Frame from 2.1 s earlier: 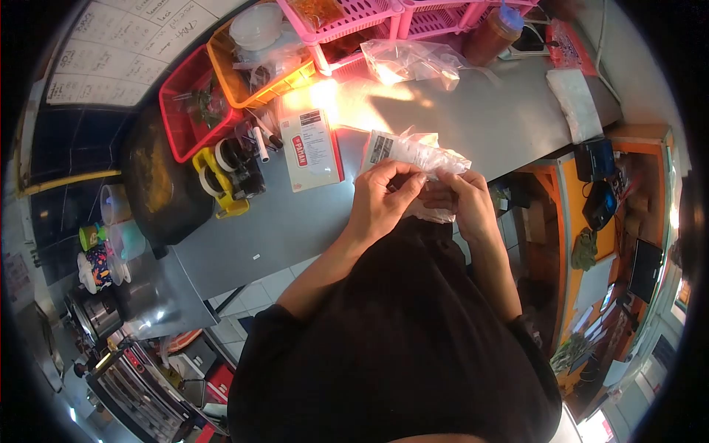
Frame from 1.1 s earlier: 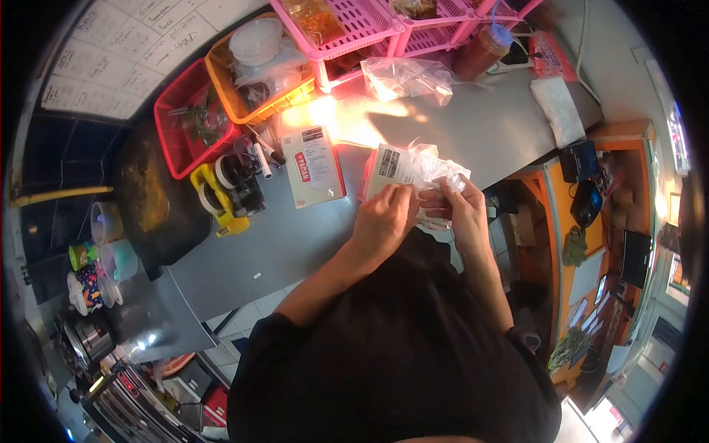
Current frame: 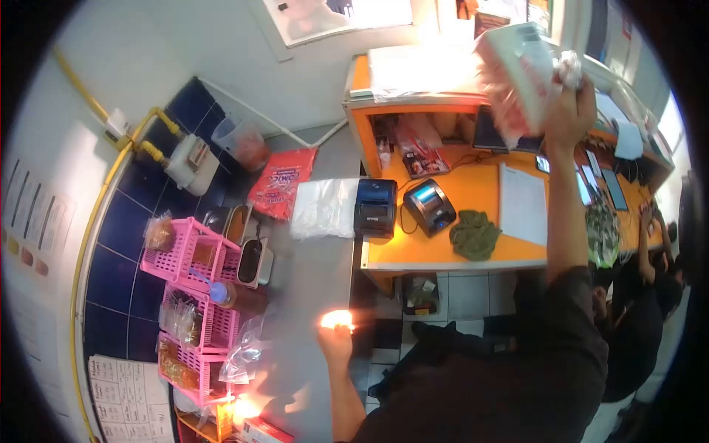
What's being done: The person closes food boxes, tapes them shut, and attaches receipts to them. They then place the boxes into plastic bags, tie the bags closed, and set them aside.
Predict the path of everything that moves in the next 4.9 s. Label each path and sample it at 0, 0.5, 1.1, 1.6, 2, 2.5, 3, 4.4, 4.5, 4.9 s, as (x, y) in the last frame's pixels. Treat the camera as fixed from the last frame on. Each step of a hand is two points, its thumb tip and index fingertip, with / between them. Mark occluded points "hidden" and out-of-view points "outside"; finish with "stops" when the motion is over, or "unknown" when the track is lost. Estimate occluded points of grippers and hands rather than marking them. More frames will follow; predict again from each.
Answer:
white and red food box with receipt: (264, 433) (264, 433) (272, 434) (293, 414) (290, 401) stops
clear plastic carrier bag: (244, 350) (244, 350) (244, 350) (244, 350) (244, 350) (244, 350) (250, 345) (405, 388) (402, 395) outside
left hand: (339, 321)/(342, 318) (339, 351)/(339, 350) (274, 442)/outside (302, 417)/(297, 430) (286, 426)/(290, 434) (248, 428)/(250, 429) (271, 429)/(275, 429) (406, 393)/(409, 400) (397, 405)/(399, 412) outside
right hand: (570, 72)/(562, 64) (473, 63)/(474, 61) (384, 184)/(389, 184) (334, 210)/(334, 207) (324, 211)/(326, 208) (273, 306)/(259, 304) (249, 335)/(255, 334) (402, 384)/(386, 362) (403, 393)/(385, 378) (378, 351)/(364, 341)

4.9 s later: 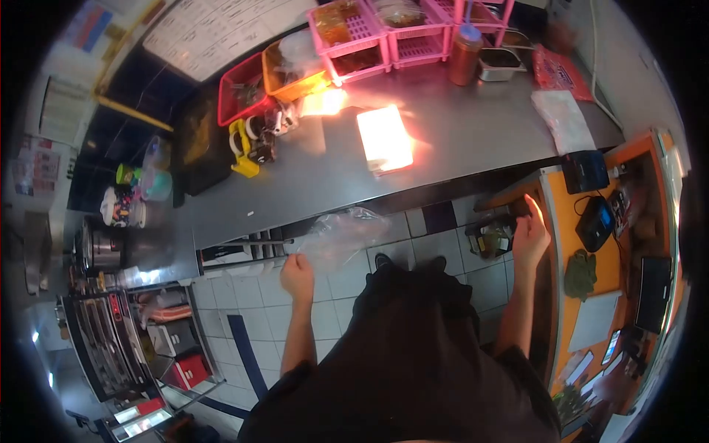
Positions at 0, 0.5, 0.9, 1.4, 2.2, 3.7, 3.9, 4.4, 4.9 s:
white and red food box with receipt: (384, 138) (384, 138) (384, 138) (384, 138) (385, 140) (395, 167) (402, 141) (379, 134) (372, 135)
clear plastic carrier bag: (343, 235) (359, 249) (354, 244) (356, 232) (356, 256) (414, 168) (422, 160) (374, 137) (379, 143)
left hand: (305, 257)/(305, 262) (353, 270)/(345, 253) (316, 250)/(301, 233) (310, 261)/(293, 254) (320, 282)/(317, 280) (372, 253)/(374, 231) (383, 251)/(397, 237) (316, 113)/(329, 115) (333, 114)/(340, 120)
right hand: (516, 210)/(523, 193) (375, 255)/(373, 237) (376, 226)/(363, 212) (392, 188)/(385, 182) (351, 140)/(376, 112) (411, 154)/(406, 147) (396, 130)/(401, 131) (389, 141)/(386, 124) (355, 125)/(338, 108)

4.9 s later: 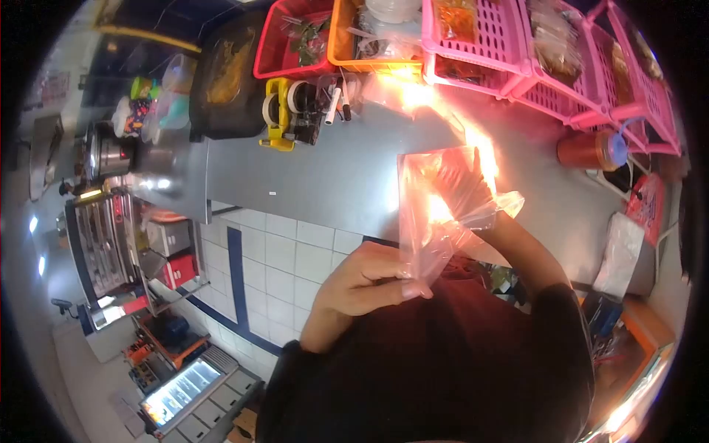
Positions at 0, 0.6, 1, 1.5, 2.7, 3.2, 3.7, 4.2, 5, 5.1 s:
clear plastic carrier bag: (445, 210) (412, 194) (405, 194) (405, 194) (405, 194) (405, 194) (405, 194) (414, 208) (432, 192) (436, 189)
clear plastic cutlery bag: (382, 47) (382, 47) (383, 40) (389, 44) (402, 30) (435, 33) (385, 46) stops
wrapped plastic cutlery: hidden hidden hidden hidden hidden (331, 30) (326, 101) hidden hidden hidden
left hand: (408, 274)/(413, 281) (308, 205)/(326, 193) (249, 139)/(262, 129) (299, 72)/(314, 73) (389, 53)/(389, 48) (357, 42)/(355, 36) (319, 92)/(319, 77) (409, 194)/(415, 187) (475, 209)/(483, 198) (472, 198)/(478, 194)
right hand: (430, 175)/(420, 148) (392, 54)/(394, 54) (378, 47)/(383, 44) (378, 39)/(389, 42) (369, 21)/outside (425, 2)/outside (433, 201)/(468, 166) (457, 238)/(474, 226) (464, 228)/(471, 226) (445, 238)/(472, 234)

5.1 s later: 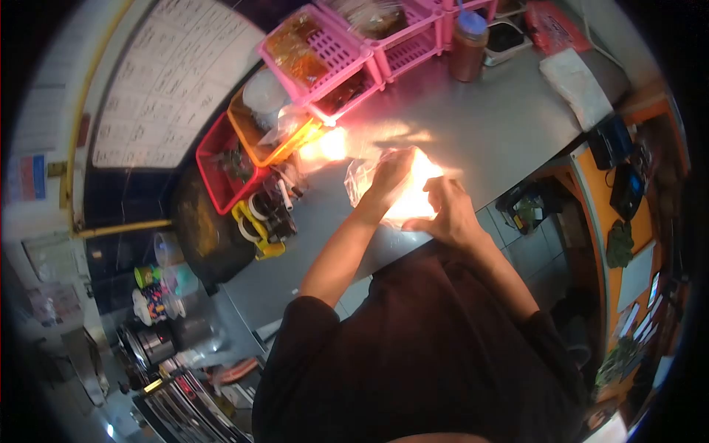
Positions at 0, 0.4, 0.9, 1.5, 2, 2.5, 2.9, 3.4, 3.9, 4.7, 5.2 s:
white and red food box with receipt: (397, 190) (397, 190) (397, 190) (397, 190) (397, 190) (397, 190) (394, 196) (387, 193) (380, 204) (401, 199) (407, 199)
clear plastic carrier bag: (390, 188) (404, 185) (411, 193) (410, 202) (378, 196) (375, 217) (378, 172) (406, 171) (383, 192) (402, 196) (404, 208)
left hand: (415, 169)/(416, 162) (444, 199)/(455, 184) (421, 182)/(429, 169) (440, 190)/(443, 173) (345, 270)/(352, 252) (355, 191)/(369, 182) (388, 171)/(388, 172) (383, 264)/(382, 228) (339, 215)/(353, 204) (261, 188)/(258, 190) (366, 203)/(362, 198)
right hand: (412, 210)/(429, 189) (461, 194)/(464, 172) (474, 227)/(469, 194) (494, 206)/(486, 183) (431, 206)/(414, 154) (360, 298)/(329, 274) (384, 228)/(374, 174) (391, 144)/(374, 147) (344, 197)/(331, 171) (402, 178)/(385, 187) (400, 205)/(396, 201)

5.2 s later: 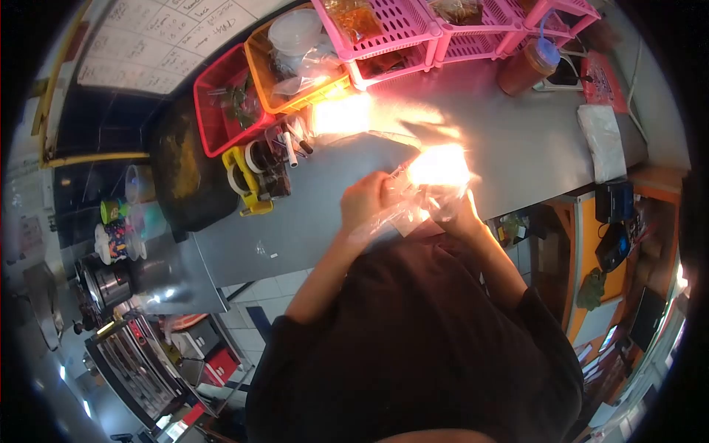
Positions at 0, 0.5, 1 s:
clear plastic carrier bag: (419, 199) (418, 204) (428, 185)
left hand: (386, 186)/(383, 179) (405, 204)/(397, 191) (413, 209)/(411, 205)

